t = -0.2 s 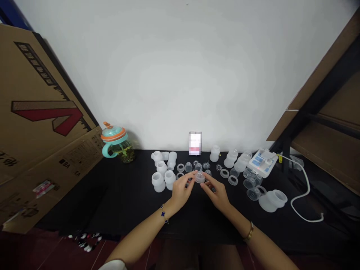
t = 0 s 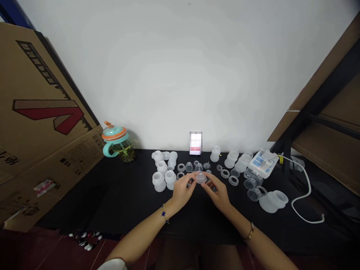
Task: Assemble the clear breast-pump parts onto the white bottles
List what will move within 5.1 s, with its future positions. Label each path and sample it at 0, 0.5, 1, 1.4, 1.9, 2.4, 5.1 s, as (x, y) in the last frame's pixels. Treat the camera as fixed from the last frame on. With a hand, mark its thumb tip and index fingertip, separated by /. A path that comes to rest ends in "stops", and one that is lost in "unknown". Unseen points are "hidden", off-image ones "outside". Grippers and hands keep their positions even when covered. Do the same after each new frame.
clear nipple with collar ring: (200, 177) (201, 179) (205, 177) (205, 176) (209, 172) (210, 171) (207, 168)
white translucent bottle: (170, 179) (170, 179) (170, 179) (170, 179) (191, 173) (200, 175) (200, 178)
left hand: (195, 180)/(197, 181) (194, 180)/(198, 181) (193, 179)/(197, 171) (176, 177)/(174, 176) (187, 172)/(187, 173) (206, 172)/(196, 158) (205, 181)/(201, 165)
right hand: (203, 183)/(202, 173) (201, 184)/(202, 173) (204, 181)/(205, 172) (205, 180)/(206, 171) (209, 175)/(209, 168) (211, 173)/(209, 168) (233, 205)/(247, 184)

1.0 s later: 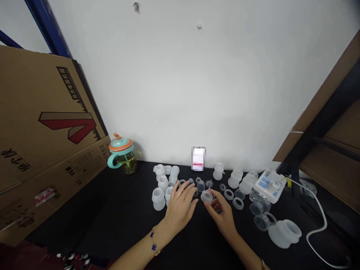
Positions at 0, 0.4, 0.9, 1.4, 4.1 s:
clear nipple with collar ring: (207, 197) (208, 196) (212, 191) (213, 190) (210, 186)
white translucent bottle: (169, 195) (169, 195) (192, 192) (203, 194) (202, 198)
left hand: (195, 198)/(199, 190) (177, 194)/(175, 194) (189, 191)/(189, 192) (209, 192)/(198, 175) (208, 201)/(204, 183)
right hand: (207, 202)/(208, 191) (207, 201)/(208, 191) (212, 196)/(212, 187) (214, 193)/(212, 187) (238, 234)/(253, 210)

